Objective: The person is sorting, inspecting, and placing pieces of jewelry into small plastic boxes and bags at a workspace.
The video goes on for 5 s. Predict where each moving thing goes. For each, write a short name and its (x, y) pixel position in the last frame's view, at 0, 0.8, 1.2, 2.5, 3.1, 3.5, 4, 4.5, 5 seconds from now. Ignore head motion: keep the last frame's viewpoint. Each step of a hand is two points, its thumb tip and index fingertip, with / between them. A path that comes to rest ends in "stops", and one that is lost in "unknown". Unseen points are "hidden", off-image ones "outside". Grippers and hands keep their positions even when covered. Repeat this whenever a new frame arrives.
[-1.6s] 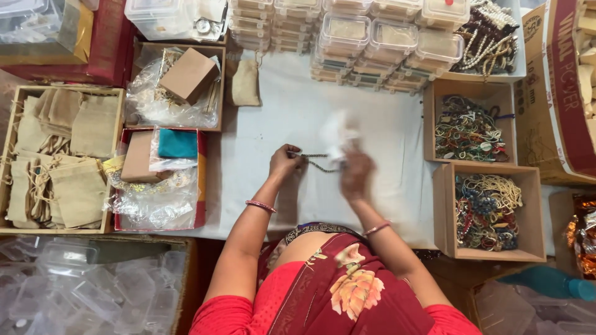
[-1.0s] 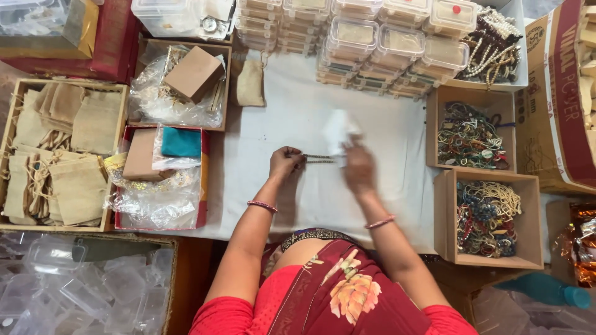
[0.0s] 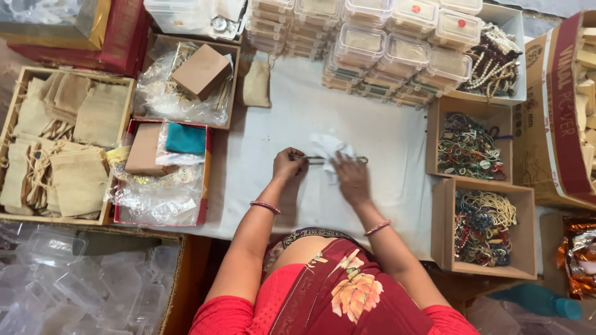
dark beaded necklace: (321, 161) (316, 163) (315, 161) (323, 153) (318, 157) (346, 158) (324, 155) (317, 156) (340, 155)
white wiping cloth: (332, 152) (335, 151) (331, 139) (364, 143) (343, 148) (309, 144) (370, 137) (341, 142) (310, 155)
left hand: (306, 158)/(302, 156) (300, 161)/(298, 156) (302, 159)/(298, 156) (293, 154)/(293, 149) stops
right hand: (341, 170)/(333, 157) (344, 172)/(342, 162) (341, 158)/(338, 146) (371, 159)/(362, 149) (357, 165)/(346, 151) (321, 164)/(316, 152) (369, 158)/(366, 146) (351, 164)/(341, 148) (319, 176)/(308, 165)

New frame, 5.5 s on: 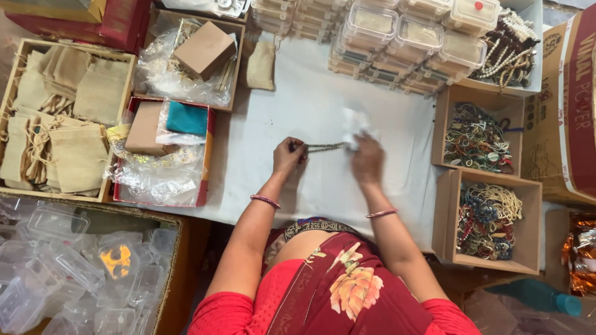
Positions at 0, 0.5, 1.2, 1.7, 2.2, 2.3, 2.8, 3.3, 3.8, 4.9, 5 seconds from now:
dark beaded necklace: (325, 147) (331, 145) (331, 146) (351, 142) (325, 146) (353, 143) (339, 149) (340, 149) (348, 143) (323, 157) (333, 155)
white wiping cloth: (355, 126) (366, 128) (362, 126) (322, 136) (344, 122) (319, 133) (400, 134) (408, 144) (408, 144) (354, 131) (379, 129)
left hand: (305, 145)/(303, 146) (305, 147)/(304, 146) (306, 147)/(305, 146) (307, 146)/(305, 146) (307, 147)/(305, 147) (306, 148)/(306, 146) (313, 142)/(313, 137) (342, 136)/(337, 136) (313, 120)/(321, 135) (303, 162)/(299, 159) (304, 161)/(300, 155)
right hand: (354, 150)/(353, 138) (358, 153)/(360, 139) (365, 151)/(362, 137) (328, 158)/(318, 143) (350, 145)/(344, 133) (326, 154)/(316, 140) (386, 152)/(393, 135) (346, 144)/(343, 142) (375, 156)/(371, 148) (358, 153)/(349, 139) (378, 151)/(373, 135)

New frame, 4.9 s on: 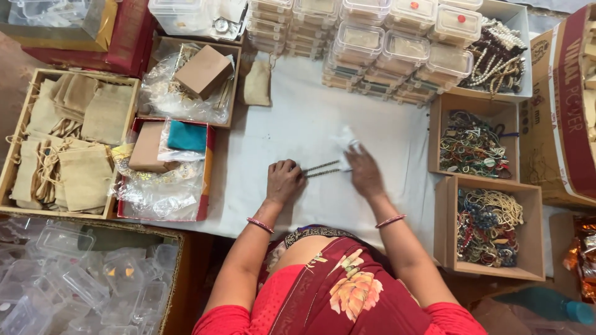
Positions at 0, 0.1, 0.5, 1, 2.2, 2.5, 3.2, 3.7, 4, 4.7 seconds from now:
dark beaded necklace: (322, 169) (332, 168) (327, 162) (322, 163) (331, 162) (324, 153) (325, 157) (331, 160) (331, 159) (339, 166)
white wiping cloth: (349, 143) (374, 140) (392, 154) stops
left hand: (302, 176)/(298, 172) (304, 174)/(300, 169) (324, 157)/(322, 159) (309, 142)/(320, 146) (328, 163)/(328, 165) (321, 151)/(328, 144) (330, 163)/(328, 158) (330, 164)/(328, 160) (331, 165)/(327, 162) (297, 179)/(294, 170)
right hand: (357, 165)/(347, 152) (376, 162)/(370, 146) (334, 169)/(333, 152) (328, 163)/(327, 158) (334, 162)/(336, 155) (326, 167)/(331, 161) (334, 158)/(336, 153) (338, 155)/(330, 151) (339, 156)/(329, 151) (343, 159)/(337, 154)

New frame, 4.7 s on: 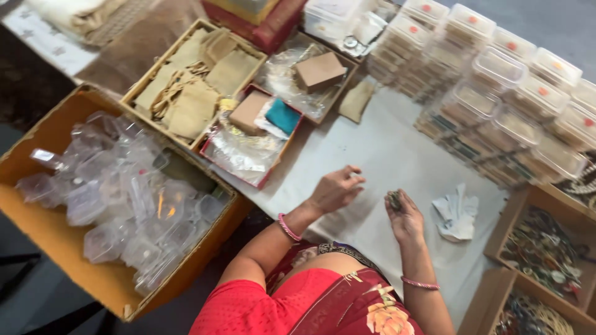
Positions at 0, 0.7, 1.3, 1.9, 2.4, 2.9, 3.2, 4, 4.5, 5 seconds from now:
dark beaded necklace: (395, 200) (397, 206) (397, 207) (377, 206) (386, 207) (383, 204) (384, 206) (383, 213) (389, 202) (384, 197)
small clear plastic bag: hidden hidden (257, 162) (369, 184) (392, 189) (386, 191) (386, 192) (379, 204) (378, 197) (378, 196)
left hand: (361, 190)/(361, 181) (248, 185)/(245, 178) (253, 167)/(252, 168) (363, 176)/(368, 161) (391, 194)/(386, 189) (382, 194)/(377, 192) (381, 198)/(375, 195) (375, 231)/(399, 191) (380, 213)/(382, 187) (379, 196)/(380, 187)
right hand: (402, 195)/(398, 189) (405, 201)/(401, 196) (406, 202)/(402, 197) (385, 198)/(380, 190) (394, 198)/(389, 191) (389, 196)/(385, 190) (389, 198)/(384, 191) (386, 201)/(380, 200) (389, 198)/(387, 190) (378, 195)/(385, 192)

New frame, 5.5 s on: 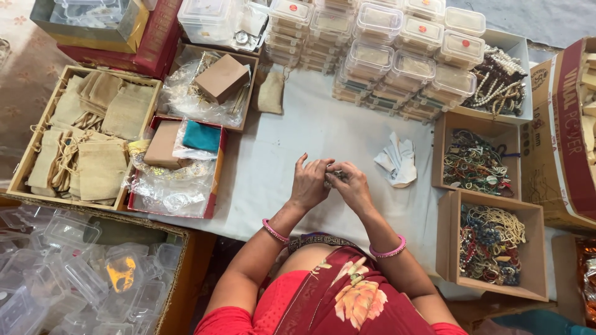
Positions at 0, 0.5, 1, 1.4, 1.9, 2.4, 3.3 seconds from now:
dark beaded necklace: (335, 176) (332, 179) (331, 175) (323, 176) (331, 170) (330, 175) (341, 184)
left hand: (328, 179)/(331, 160) (328, 179)/(324, 144) (332, 181)/(327, 144) (331, 180)/(314, 141) (328, 176)/(328, 152) (327, 168)/(329, 167) (213, 146)/(206, 140)
right hand: (328, 176)/(329, 170) (327, 179)/(326, 171) (329, 179)/(331, 171) (324, 182)/(320, 172) (342, 172)/(338, 168) (336, 178)/(340, 165) (346, 178)/(347, 179)

